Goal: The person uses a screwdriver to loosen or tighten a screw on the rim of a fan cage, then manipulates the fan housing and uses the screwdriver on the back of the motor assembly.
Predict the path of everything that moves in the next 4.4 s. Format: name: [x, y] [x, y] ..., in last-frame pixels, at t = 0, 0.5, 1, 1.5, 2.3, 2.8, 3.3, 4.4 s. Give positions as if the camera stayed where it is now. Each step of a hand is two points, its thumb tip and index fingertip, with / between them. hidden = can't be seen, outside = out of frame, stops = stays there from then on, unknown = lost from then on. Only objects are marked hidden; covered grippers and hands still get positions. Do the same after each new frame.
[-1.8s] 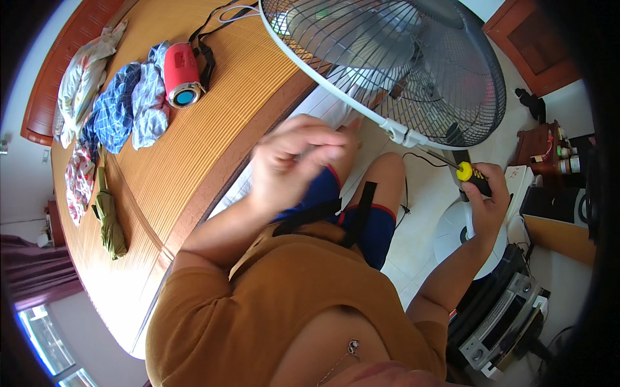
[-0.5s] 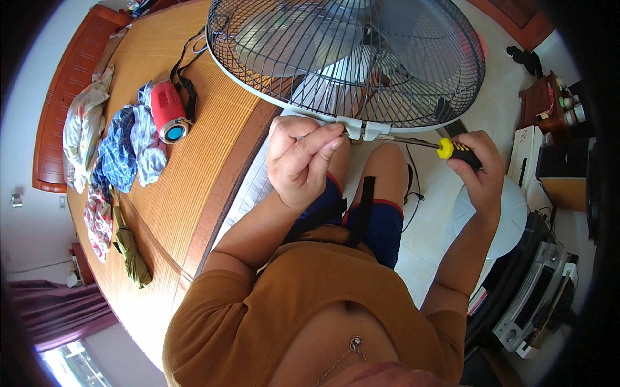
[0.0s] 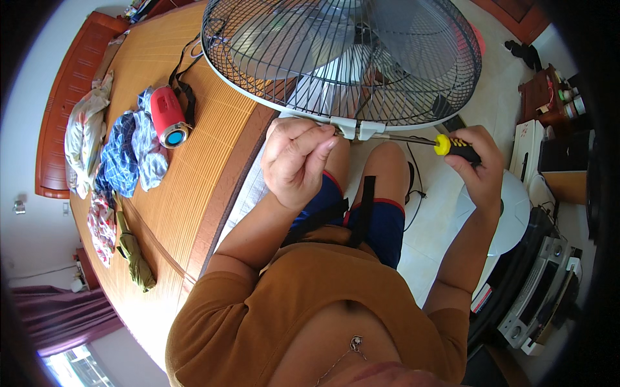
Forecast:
yellow and black screwdriver: [441, 144] [441, 147] [443, 159] [437, 161] [440, 158] [443, 161] [445, 155] [439, 151]
right hand: [444, 159]/[457, 138] [453, 166]/[467, 139] [461, 178]/[471, 155] [454, 190]/[464, 162] [457, 185]/[466, 157] [466, 189]/[472, 155] [473, 178]/[479, 148] [473, 176]/[478, 145]

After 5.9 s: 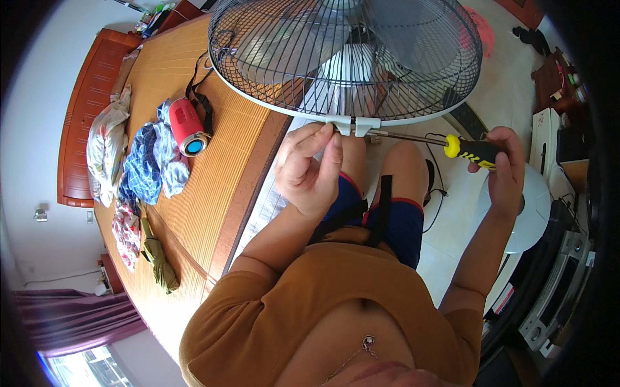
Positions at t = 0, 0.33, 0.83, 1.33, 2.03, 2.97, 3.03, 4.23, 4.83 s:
left hand: [337, 137]/[328, 129] [335, 139]/[323, 129] [336, 147]/[326, 126] [337, 157]/[325, 125] [333, 157]/[324, 128] [337, 157]/[324, 128] [337, 157]/[325, 128] [335, 158]/[323, 129] [332, 159]/[325, 130]
right hand: [492, 156]/[493, 129] [489, 161]/[490, 133] [494, 163]/[489, 136] [486, 170]/[489, 139] [479, 167]/[482, 136] [476, 171]/[484, 135] [478, 165]/[484, 133] [477, 171]/[484, 141] [484, 165]/[485, 132]

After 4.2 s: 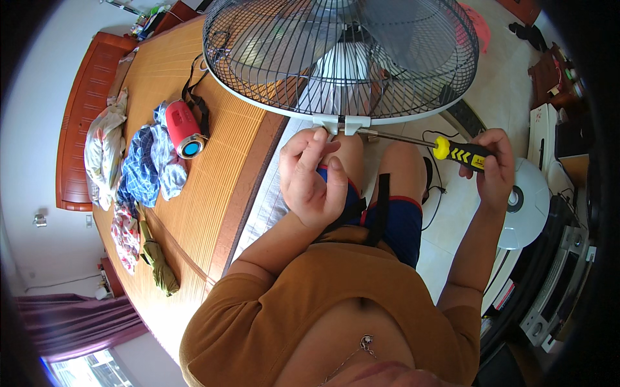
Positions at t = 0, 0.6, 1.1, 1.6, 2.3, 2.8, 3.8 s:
yellow and black screwdriver: [441, 148] [441, 144] [445, 143] [447, 139] [440, 140] [453, 141] [473, 159]
left hand: [332, 158]/[319, 128] [329, 158]/[321, 130] [330, 156]/[323, 130] [324, 134]/[321, 120] [321, 138]/[318, 133] [326, 137]/[323, 127] [331, 134]/[323, 129]
right hand: [476, 168]/[482, 138] [483, 162]/[483, 129] [487, 159]/[486, 134] [495, 152]/[486, 130] [485, 145]/[481, 120] [481, 151]/[483, 122] [503, 171]/[506, 129]

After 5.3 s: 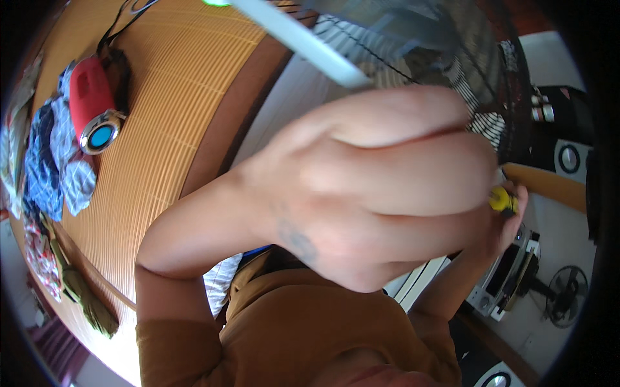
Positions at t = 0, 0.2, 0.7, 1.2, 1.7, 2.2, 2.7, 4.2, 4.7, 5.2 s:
yellow and black screwdriver: [499, 199] [489, 196] [482, 200] [482, 196] [471, 184] [471, 182] [461, 175] [456, 175] [450, 170] [463, 181]
left hand: [438, 193]/[463, 187] [421, 176]/[451, 178] [406, 179]/[437, 178] [409, 169]/[435, 175] [410, 166]/[430, 171] [404, 163]/[426, 163] [405, 167]/[437, 164] [387, 160]/[424, 159] [391, 163]/[418, 161] [397, 168]/[424, 159]
right hand: [521, 219]/[518, 184] [524, 217]/[512, 179] [519, 221]/[513, 184] [518, 219]/[507, 180] [518, 209]/[510, 172] [513, 207]/[511, 177] [503, 193]/[501, 165] [493, 198]/[494, 170] [490, 190]/[488, 165] [504, 208]/[500, 177]

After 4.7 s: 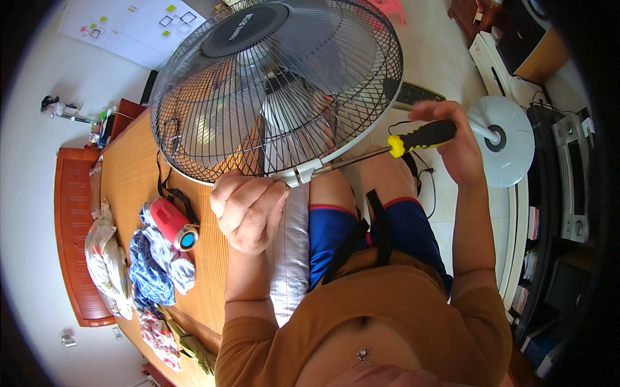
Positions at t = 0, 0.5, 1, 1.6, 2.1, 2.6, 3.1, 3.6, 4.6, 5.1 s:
yellow and black screwdriver: [395, 146] [409, 146] [435, 147] [436, 148] [409, 149] [407, 153] [388, 151] [409, 147] [416, 137] [432, 134]
left hand: [288, 191]/[282, 186] [291, 192]/[282, 183] [299, 208]/[295, 186] [298, 212]/[295, 192] [290, 206]/[286, 188] [289, 199]/[285, 188] [282, 193]/[277, 188] [294, 191]/[285, 186] [293, 197]/[287, 183] [295, 194]/[292, 179]
right hand: [445, 130]/[435, 109] [463, 134]/[446, 109] [472, 132]/[451, 114] [481, 130]/[459, 107] [456, 136]/[444, 110] [456, 137]/[448, 98] [440, 141]/[432, 108] [466, 120]/[449, 99] [462, 117]/[446, 97] [476, 114]/[457, 96]

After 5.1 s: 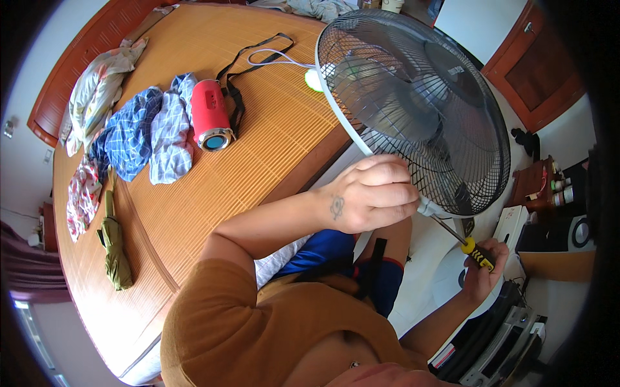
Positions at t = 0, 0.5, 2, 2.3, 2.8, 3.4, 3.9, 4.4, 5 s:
yellow and black screwdriver: [467, 245] [456, 245] [461, 242] [460, 242] [458, 231] [465, 239] [464, 230] [465, 235] [469, 236]
left hand: [400, 212]/[412, 201] [391, 209]/[403, 207] [400, 197]/[400, 203] [403, 197]/[402, 207] [401, 197]/[399, 208] [405, 199]/[402, 207] [411, 203]/[406, 207] [409, 200]/[403, 205] [415, 204]/[410, 209]
right hand: [502, 258]/[498, 238] [488, 263]/[489, 240] [480, 269]/[493, 243] [493, 263]/[490, 244] [486, 245]/[487, 226] [490, 260]/[493, 242] [489, 246]/[486, 231] [488, 245]/[497, 228] [493, 254]/[497, 236]

